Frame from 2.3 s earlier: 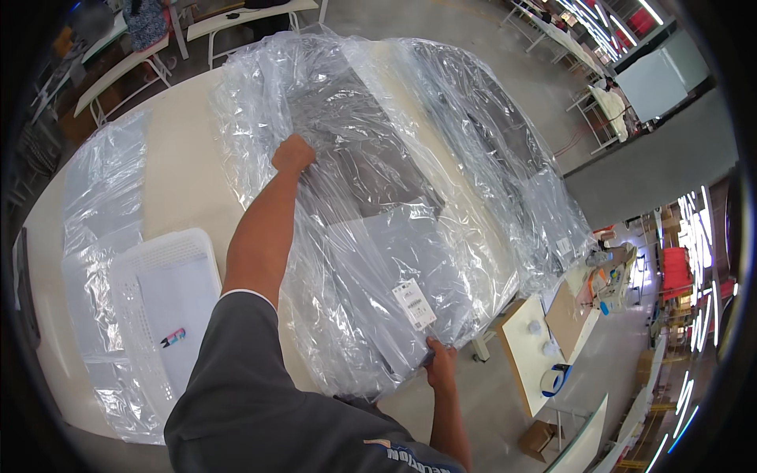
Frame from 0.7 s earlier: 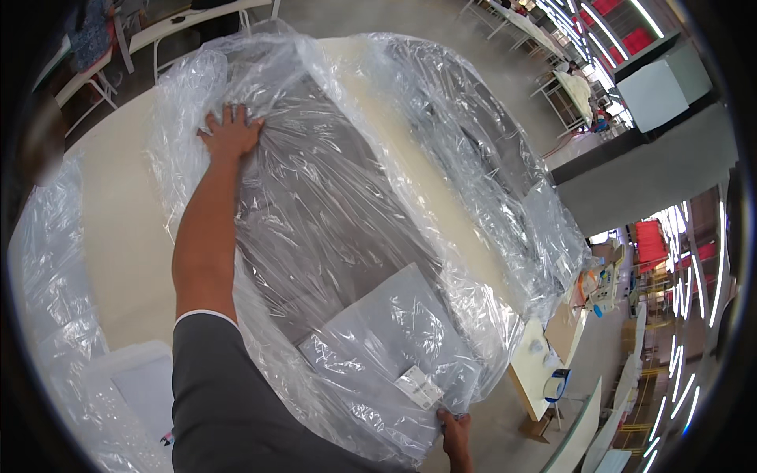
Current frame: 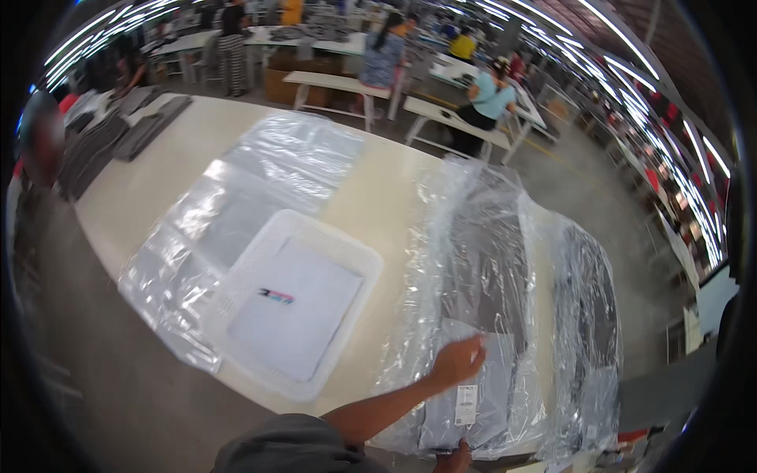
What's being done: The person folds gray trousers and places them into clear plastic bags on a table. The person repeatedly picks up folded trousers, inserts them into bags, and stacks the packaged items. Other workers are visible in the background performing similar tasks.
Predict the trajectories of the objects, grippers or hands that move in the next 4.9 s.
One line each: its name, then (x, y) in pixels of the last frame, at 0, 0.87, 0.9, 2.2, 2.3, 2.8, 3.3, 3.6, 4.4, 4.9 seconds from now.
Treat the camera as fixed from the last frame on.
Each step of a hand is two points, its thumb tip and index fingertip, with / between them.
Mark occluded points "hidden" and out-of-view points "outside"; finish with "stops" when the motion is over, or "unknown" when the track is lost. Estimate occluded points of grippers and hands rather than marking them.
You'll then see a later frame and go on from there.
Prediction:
folded gray trousers with white tag: hidden (87, 135) (87, 135) (87, 135) (87, 135) (87, 135) (85, 136) (85, 139) (81, 133) (78, 157)
left hand: (482, 354)/(485, 340) (162, 428)/(165, 429) (147, 423)/(150, 425) (58, 246)/(61, 255) (69, 260)/(71, 271) (70, 185)/(70, 184) (68, 173)/(71, 160) (70, 166)/(72, 157) (68, 170)/(71, 166) (89, 140)/(94, 134)
right hand: (442, 451)/(459, 441) (296, 429)/(299, 427) (279, 424)/(282, 423) (123, 246)/(129, 232) (122, 247)/(128, 235) (99, 221)/(102, 228) (85, 183)/(86, 189) (64, 177)/(66, 181) (68, 137)/(72, 137) (50, 142)/(59, 141)

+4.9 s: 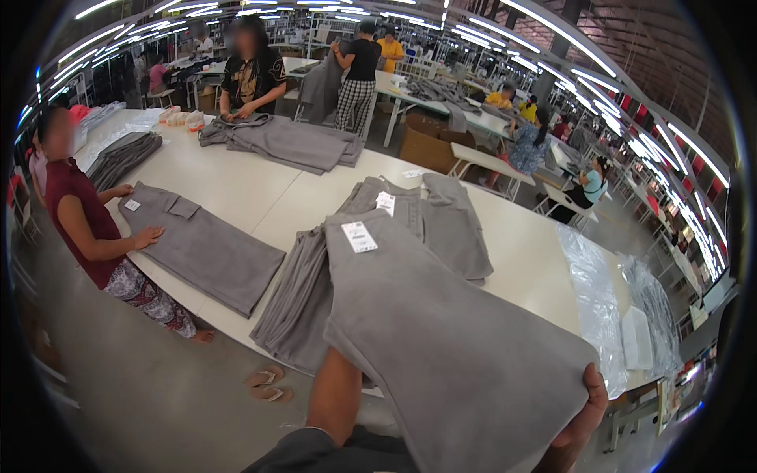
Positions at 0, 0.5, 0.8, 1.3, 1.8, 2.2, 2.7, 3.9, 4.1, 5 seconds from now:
folded gray trousers with white tag: (444, 343) (504, 356) (529, 360) (508, 317) (507, 314) (528, 335) (530, 331) (530, 331) (530, 331) (523, 327)
left hand: (326, 266)/(344, 252) (414, 265)/(432, 263) (492, 259)/(502, 263) (496, 268)/(487, 262) (480, 327)/(467, 318) (505, 356)/(492, 349) (484, 336)/(473, 329) (485, 335)/(474, 329) (489, 335)/(477, 328) (506, 319)/(491, 310)
right hand: (590, 366)/(559, 348) (615, 397)/(599, 394) (607, 407)/(595, 404) (525, 415)/(515, 418) (521, 352)/(528, 347) (544, 375)/(550, 367) (524, 278)/(533, 268) (546, 329)/(556, 322) (549, 366)/(552, 362) (544, 373)/(548, 375)

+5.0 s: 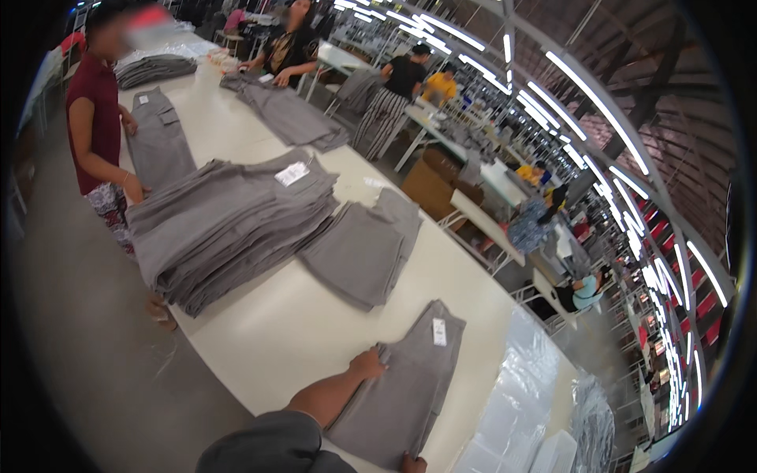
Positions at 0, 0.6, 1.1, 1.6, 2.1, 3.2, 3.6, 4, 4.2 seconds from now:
folded gray trousers with white tag: (405, 390) (408, 396) (407, 409) (401, 406) (405, 404) (420, 388) (411, 391) (415, 399) (409, 398)
left hand: (384, 369)/(375, 351) (377, 386)/(374, 366) (347, 428)/(337, 414) (408, 245)/(432, 159) (435, 312)/(443, 264) (405, 372)/(406, 363) (396, 371)/(393, 354) (407, 369)/(404, 350) (383, 392)/(379, 374)
right hand: (405, 454)/(411, 459) (405, 455)/(408, 459) (402, 462)/(405, 470) (401, 467)/outside (400, 470)/outside (443, 396)/(447, 399) (419, 429)/(440, 428) (430, 433)/(441, 432) (424, 440)/(437, 439)

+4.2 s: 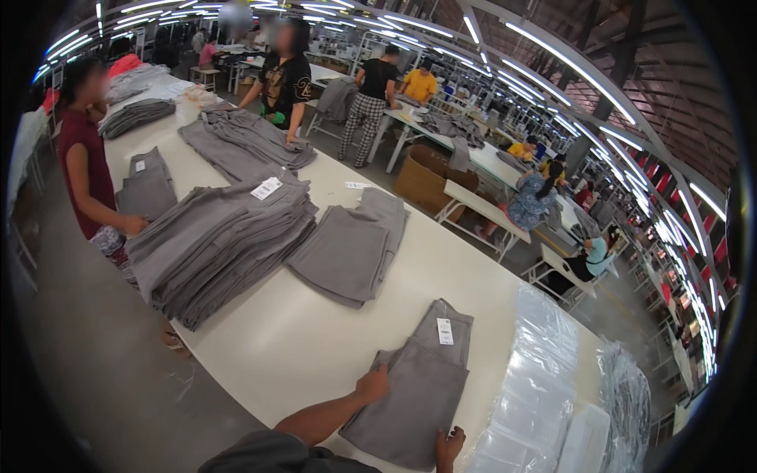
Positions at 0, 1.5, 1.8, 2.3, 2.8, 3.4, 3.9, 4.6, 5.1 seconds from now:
clear plastic bag: (535, 378) (535, 378) (534, 418) (541, 424) (518, 409) (505, 405) (502, 402) (493, 401) (494, 396)
left hand: (388, 387)/(384, 370) (308, 411)/(312, 413) (309, 411)/(313, 414) (386, 415)/(380, 403) (489, 430)/(489, 429) (438, 436)/(453, 422) (445, 446)/(455, 441) (448, 445)/(444, 438) (451, 396)/(447, 401)
right hand: (440, 433)/(455, 431) (484, 467)/(493, 459) (545, 453)/(541, 451) (601, 423)/(586, 432) (483, 458)/(521, 440) (471, 453)/(475, 453) (483, 458)/(482, 456) (480, 461)/(485, 451) (460, 471)/(469, 456)

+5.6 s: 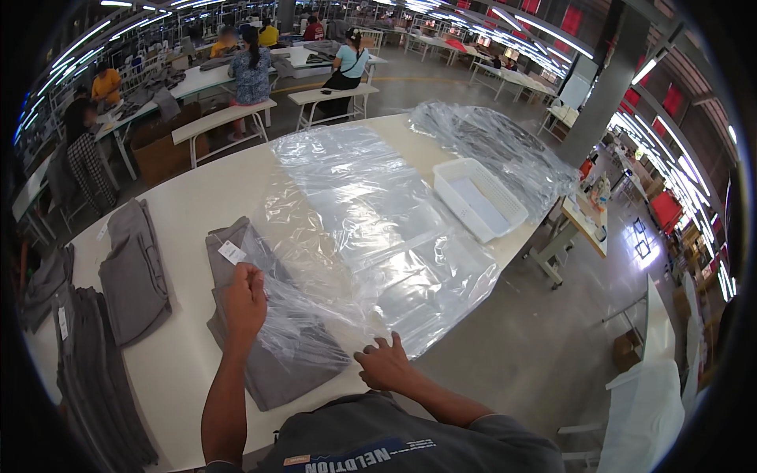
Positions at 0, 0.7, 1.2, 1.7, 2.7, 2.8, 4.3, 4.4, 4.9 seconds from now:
clear plastic bag: (313, 260) (303, 266) (311, 267) (302, 266) (277, 274) (277, 274) (196, 138) (206, 151) (202, 161)
left hand: (260, 273)/(258, 275) (333, 341)/(328, 338) (297, 317)/(282, 319) (287, 358)/(267, 344) (240, 373)/(241, 376) (238, 370)/(239, 372) (178, 257)/(197, 273) (182, 260)/(178, 269) (187, 253)/(182, 260)
right hand: (366, 366)/(358, 356) (310, 310)/(305, 304) (379, 300)/(382, 273) (387, 309)/(394, 273) (375, 359)/(391, 327) (378, 358)/(392, 327) (289, 203)/(298, 202) (283, 216)/(289, 209) (267, 194)/(274, 190)

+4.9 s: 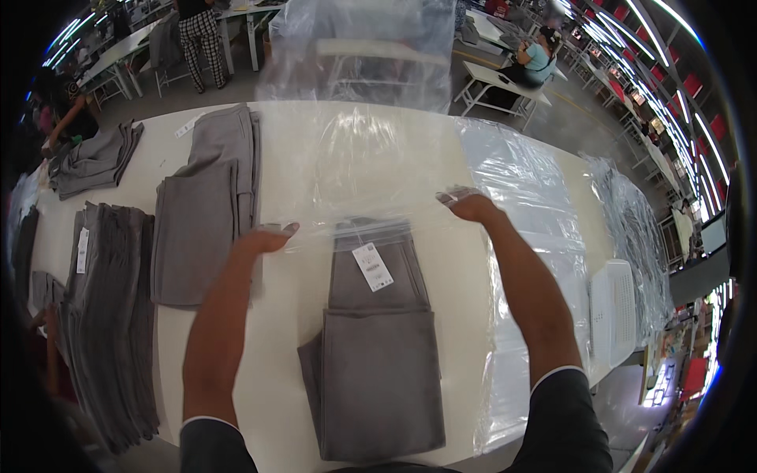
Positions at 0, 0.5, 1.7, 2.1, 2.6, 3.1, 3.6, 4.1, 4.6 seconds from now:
folded gray trousers with white tag: (376, 343) (376, 343) (376, 343) (376, 343) (376, 343) (376, 343) (376, 343) (386, 303) (384, 314)
clear plastic bag: (361, 106) (349, 159) (358, 210) (370, 287) (381, 310) (393, 299) (390, 344) (392, 319) (391, 314)
left hand: (290, 226)/(277, 226) (290, 199)/(286, 180) (292, 280)/(277, 247) (313, 415)/(292, 386) (325, 464)/(309, 451) (315, 421)/(286, 395) (329, 437)/(333, 412) (398, 427)/(413, 416) (350, 406)/(341, 383)
right hand: (439, 200)/(444, 193) (423, 182)/(425, 165) (438, 268)/(442, 247) (440, 385)/(459, 359) (434, 455)/(444, 441) (436, 413)/(460, 392) (413, 431)/(456, 412) (400, 378)/(411, 361) (405, 417)/(417, 384)

